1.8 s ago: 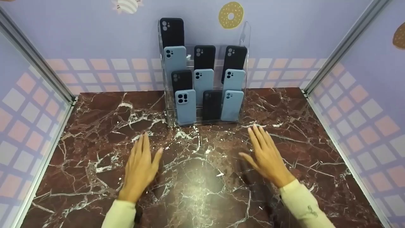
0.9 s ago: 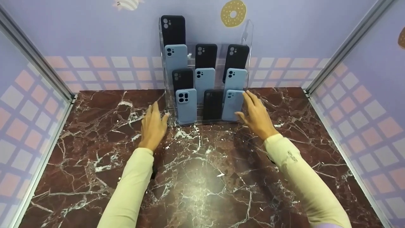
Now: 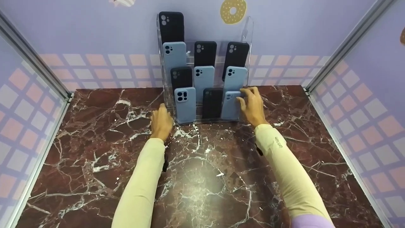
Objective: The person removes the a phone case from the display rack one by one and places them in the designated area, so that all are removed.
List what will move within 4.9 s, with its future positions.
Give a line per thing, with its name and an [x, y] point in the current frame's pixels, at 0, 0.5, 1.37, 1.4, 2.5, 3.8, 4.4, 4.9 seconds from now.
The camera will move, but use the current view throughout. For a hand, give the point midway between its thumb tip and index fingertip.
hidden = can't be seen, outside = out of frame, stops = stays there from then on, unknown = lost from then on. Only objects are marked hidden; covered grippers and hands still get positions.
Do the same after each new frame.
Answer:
light blue phone case: [231, 105] [231, 105] [230, 101] [229, 101] [194, 146] [188, 150] stops
right hand: [237, 91] [237, 92] [238, 87] [237, 88] [196, 124] [191, 129] [192, 129] [200, 113]

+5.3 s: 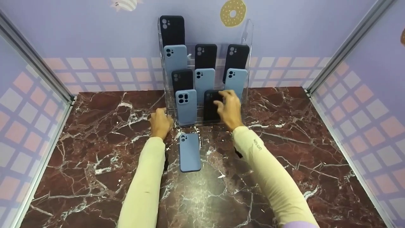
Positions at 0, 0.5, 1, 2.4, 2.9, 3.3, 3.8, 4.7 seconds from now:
black phone case: [213, 105] [213, 105] [213, 106] [215, 117] [215, 136] [213, 146] [211, 150] [211, 151]
right hand: [214, 95] [217, 90] [219, 90] [220, 99] [218, 115] [216, 122] [213, 128] [213, 130]

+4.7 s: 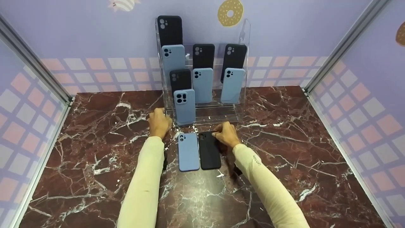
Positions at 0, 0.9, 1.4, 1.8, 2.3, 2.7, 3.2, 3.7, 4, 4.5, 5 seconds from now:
light blue phone case with large camera cutouts: [185, 106] [185, 106] [185, 106] [185, 106] [184, 108] [185, 106] [187, 99] [205, 109] [220, 117] [231, 133] [232, 143]
right hand: [212, 129] [205, 114] [196, 97] [190, 91] [190, 91] [192, 89] [196, 83] [212, 90] [226, 97] [236, 112] [235, 121]

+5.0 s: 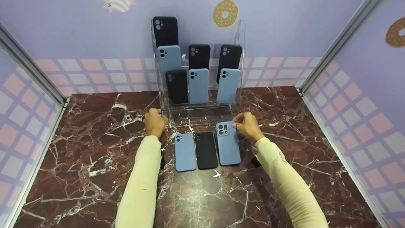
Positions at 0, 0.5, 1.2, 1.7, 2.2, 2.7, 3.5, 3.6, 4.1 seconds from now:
right hand: [231, 121] [229, 126] [228, 127] [229, 121] [236, 100] [236, 78] [234, 72] stops

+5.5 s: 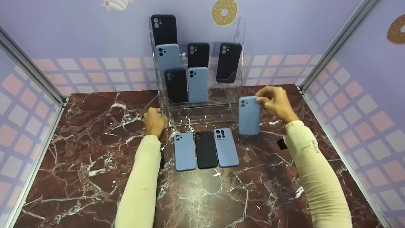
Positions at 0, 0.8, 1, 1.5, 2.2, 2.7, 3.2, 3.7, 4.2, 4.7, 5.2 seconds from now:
light blue phone case: [249, 115] [250, 138] [248, 141] [246, 144] [245, 145] stops
right hand: [255, 96] [251, 117] [249, 120] [246, 124] [245, 126] [245, 121] [232, 113] [213, 94] [204, 75] [205, 71] [207, 74]

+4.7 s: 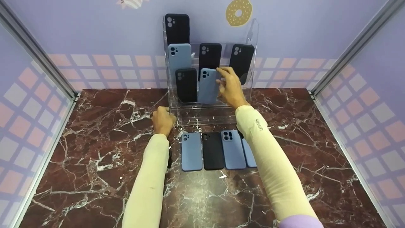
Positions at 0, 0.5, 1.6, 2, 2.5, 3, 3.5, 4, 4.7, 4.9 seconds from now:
light blue phone case: [208, 86] [209, 87] [216, 90] [236, 111] [264, 123] [275, 136] [275, 145] [273, 146] stops
right hand: [216, 72] [218, 74] [230, 78] [246, 96] [272, 106] [279, 117] [276, 124] [275, 127] stops

